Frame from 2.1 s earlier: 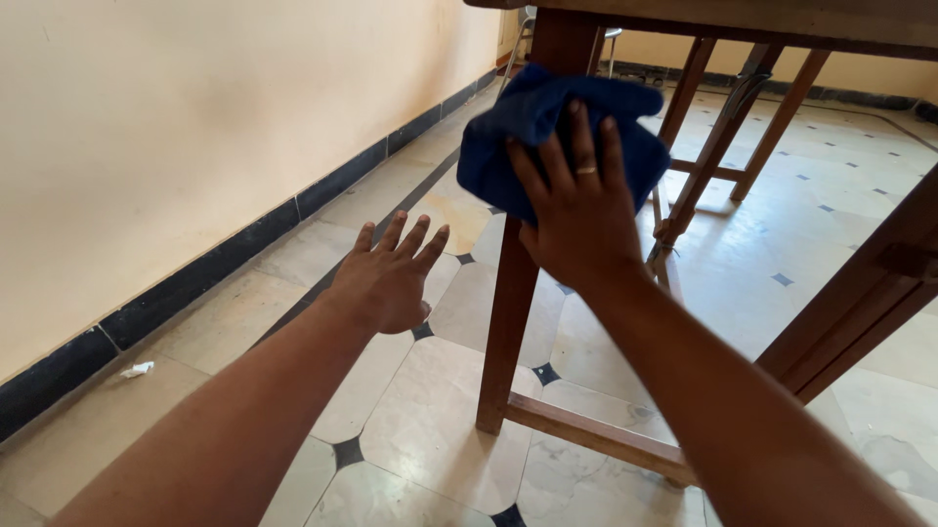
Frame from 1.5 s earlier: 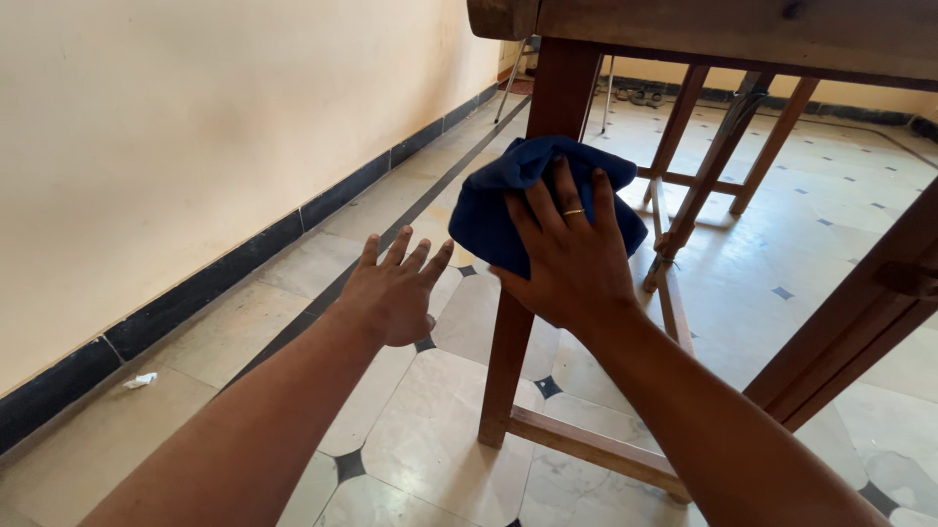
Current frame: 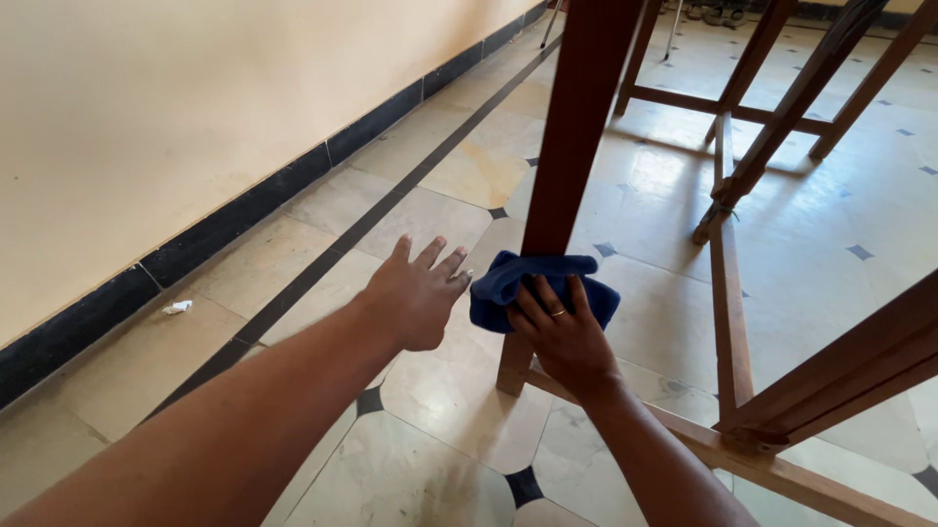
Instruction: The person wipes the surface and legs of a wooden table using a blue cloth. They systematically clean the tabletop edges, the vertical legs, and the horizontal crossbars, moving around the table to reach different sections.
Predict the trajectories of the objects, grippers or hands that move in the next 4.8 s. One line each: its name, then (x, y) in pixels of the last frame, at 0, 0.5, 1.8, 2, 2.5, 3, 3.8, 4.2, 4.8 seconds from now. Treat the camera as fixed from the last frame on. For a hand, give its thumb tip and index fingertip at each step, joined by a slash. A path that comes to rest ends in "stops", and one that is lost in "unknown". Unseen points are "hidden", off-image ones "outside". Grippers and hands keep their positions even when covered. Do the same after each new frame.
blue cloth: (542, 290) (565, 388) (644, 413) (694, 433) (690, 433) (554, 412) (559, 389) (563, 321) (565, 386)
left hand: (427, 314)/(464, 272) (472, 438)/(475, 386) (525, 405)/(504, 365) (521, 403)/(509, 366) (500, 405)/(507, 370) (494, 393)/(502, 371) (477, 392)/(486, 356) (477, 391)/(488, 355) (478, 400)/(491, 359)
right hand: (534, 330)/(515, 306) (561, 422)/(545, 398) (598, 435)/(621, 388) (649, 456)/(673, 400) (645, 438)/(648, 397) (530, 449)/(507, 429) (537, 422)/(519, 390) (530, 353)/(520, 315) (546, 418)/(522, 395)

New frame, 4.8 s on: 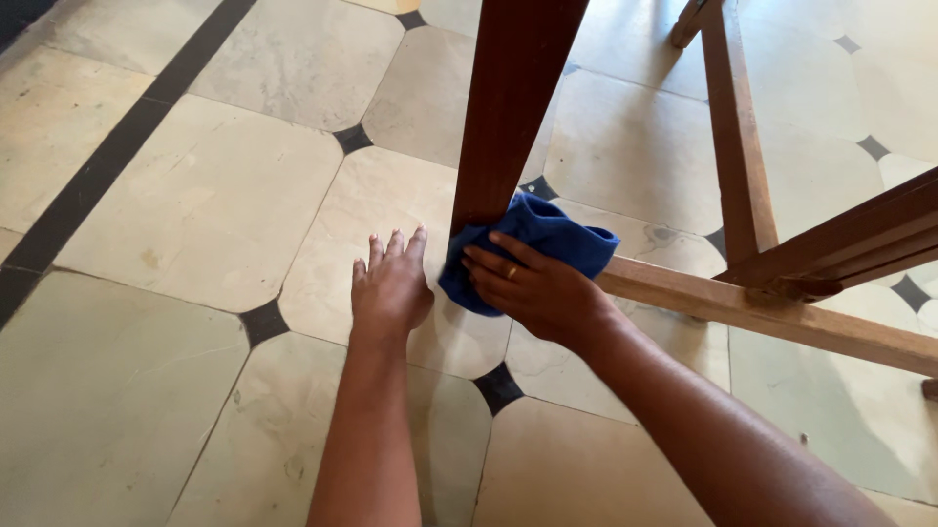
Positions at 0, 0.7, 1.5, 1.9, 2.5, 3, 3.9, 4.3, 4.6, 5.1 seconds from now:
blue cloth: (526, 249) (581, 248) (686, 265) (681, 257) (735, 168) (906, 92) (684, 227) (688, 260) (661, 293) (662, 284)
left hand: (409, 282)/(417, 225) (458, 278)/(440, 213) (508, 271)/(454, 199) (520, 244)/(441, 194) (512, 241)/(487, 208) (567, 272)/(522, 269) (664, 241)/(646, 248) (668, 224)/(668, 230) (684, 264)/(688, 262) (690, 236)/(687, 256)
right hand: (505, 293)/(471, 268) (521, 299)/(534, 220) (659, 254)/(654, 222) (625, 262)/(646, 215) (826, 117)/(806, 120) outside (793, 195)/(764, 194) (796, 182)/(800, 167) (726, 217)/(699, 157) (768, 242)/(760, 219)

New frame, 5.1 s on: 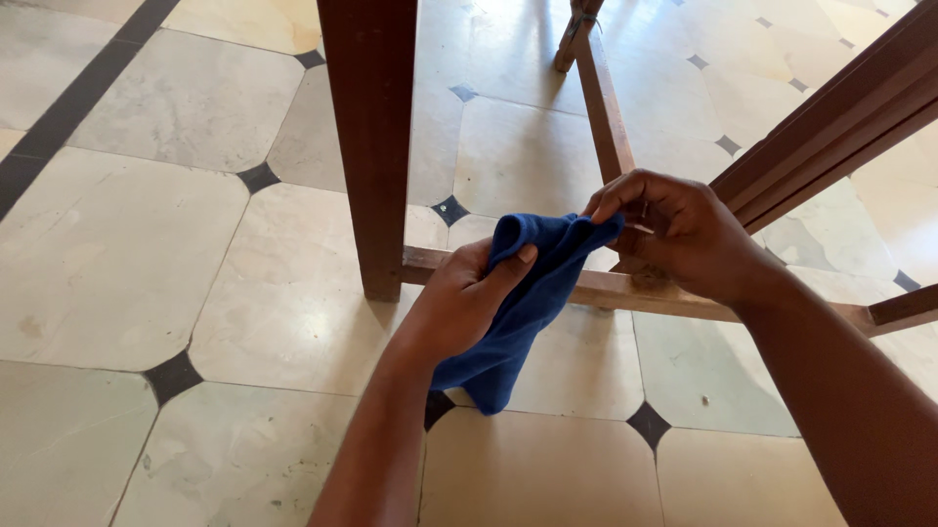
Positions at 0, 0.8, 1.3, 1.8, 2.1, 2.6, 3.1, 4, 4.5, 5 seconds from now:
blue cloth: (522, 293) (537, 303) (548, 218) (598, 126) (503, 312) (498, 279) (469, 265) (523, 263) (538, 265) (510, 261)
left hand: (531, 246)/(543, 262) (554, 275)/(549, 277) (487, 184)/(466, 159) (544, 74)/(534, 60) (472, 383)/(471, 351) (449, 252)/(435, 252) (439, 213)/(432, 216) (457, 206)/(444, 182) (445, 229)/(434, 231) (435, 216)/(438, 202)
right hand: (609, 240)/(596, 221) (542, 258)/(552, 194) (610, 180)/(598, 152) (705, 72)/(709, 45) (585, 364)/(571, 339) (529, 266)/(522, 234) (471, 245)/(471, 227) (507, 232)/(519, 245) (526, 233)/(530, 242) (479, 228)/(485, 240)

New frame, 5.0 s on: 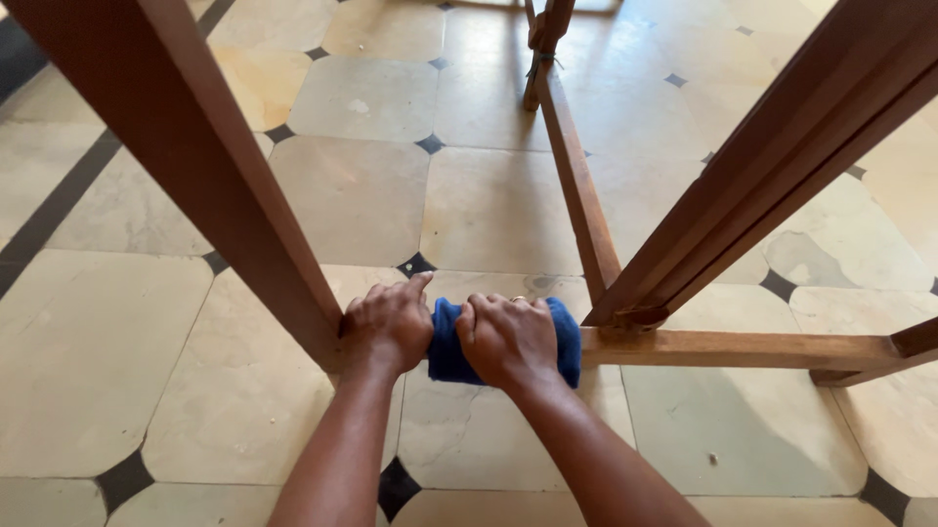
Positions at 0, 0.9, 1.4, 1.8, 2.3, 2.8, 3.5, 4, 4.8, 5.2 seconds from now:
blue cloth: (503, 341) (501, 331) (498, 330) (499, 333) (508, 338) (515, 347) (506, 257) (412, 325) outside hidden
left hand: (420, 295)/(427, 276) (424, 294)/(429, 283) (420, 297)/(425, 284) (420, 302)/(424, 292) (423, 299)/(428, 297) (433, 301)/(428, 291) (398, 378)/(382, 367) (371, 377)/(363, 386) (304, 94)/outside unknown
right hand: (466, 307)/(476, 317) (451, 369)/(474, 304) (446, 366)/(475, 311) (448, 368)/(475, 311) (478, 366)/(474, 317) (504, 373)/(488, 340) (492, 273)/(518, 242) (374, 355)/(356, 291) unknown

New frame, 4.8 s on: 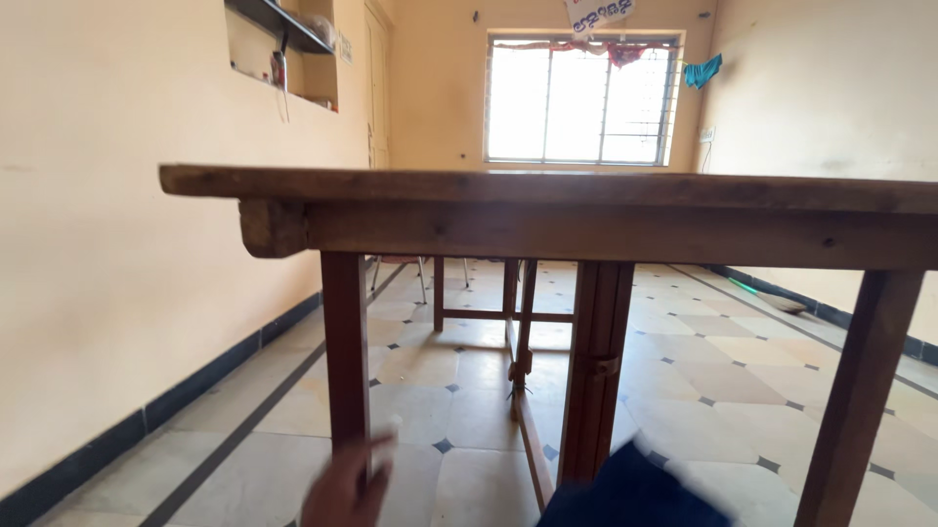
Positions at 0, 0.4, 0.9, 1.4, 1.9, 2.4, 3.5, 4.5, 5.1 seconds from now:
blue cloth: (633, 490) (859, 117) (503, 169) (375, 254) (443, 253) (658, 278) (589, 272) (797, 248) (610, 258)
left hand: (390, 461)/(390, 429) (369, 203)/(360, 104) (327, 193)/(311, 137) (279, 202)/(268, 147) (285, 201)/(270, 153) (300, 206)/(263, 152) (303, 221)/(262, 168) (509, 226)/(507, 162) (528, 236)/(502, 170)
right hand: (632, 376)/(620, 334) (813, 60)/(810, 42) (414, 222)/(426, 126) (351, 286)/(319, 251) (414, 310)/(406, 250) (667, 259)/(671, 250) (699, 234)/(624, 216) (915, 241)/(833, 204) (693, 232)/(630, 207)

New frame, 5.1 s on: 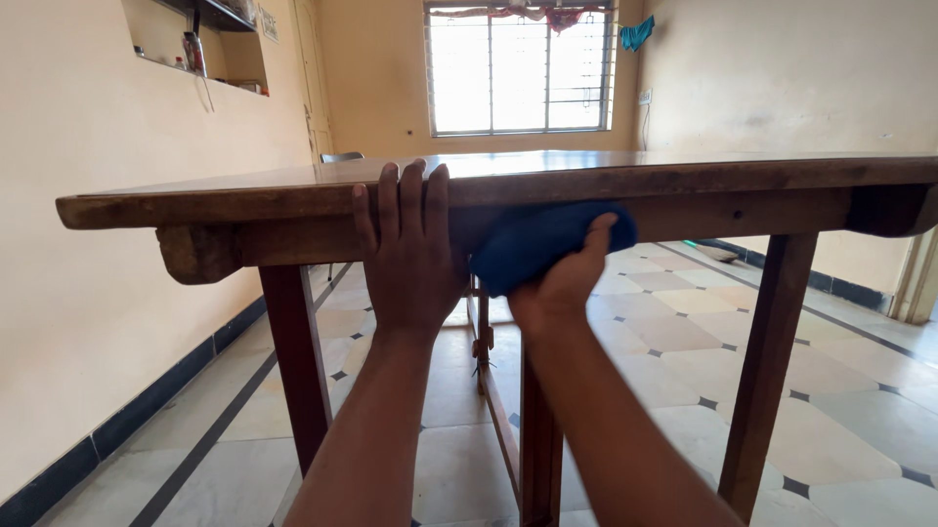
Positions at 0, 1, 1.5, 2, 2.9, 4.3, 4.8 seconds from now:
blue cloth: (545, 244) (589, 234) (827, 219) (855, 149) (876, 174) outside outside
left hand: (466, 231)/(435, 172) (449, 224)/(441, 169) (488, 189)/(489, 167) (529, 208)/(539, 179) (536, 217)/(526, 180) unknown
right hand: (614, 217)/(561, 195) (680, 207)/(608, 182) outside/(871, 167) (820, 163)/(834, 116) (777, 176)/(815, 134) outside outside

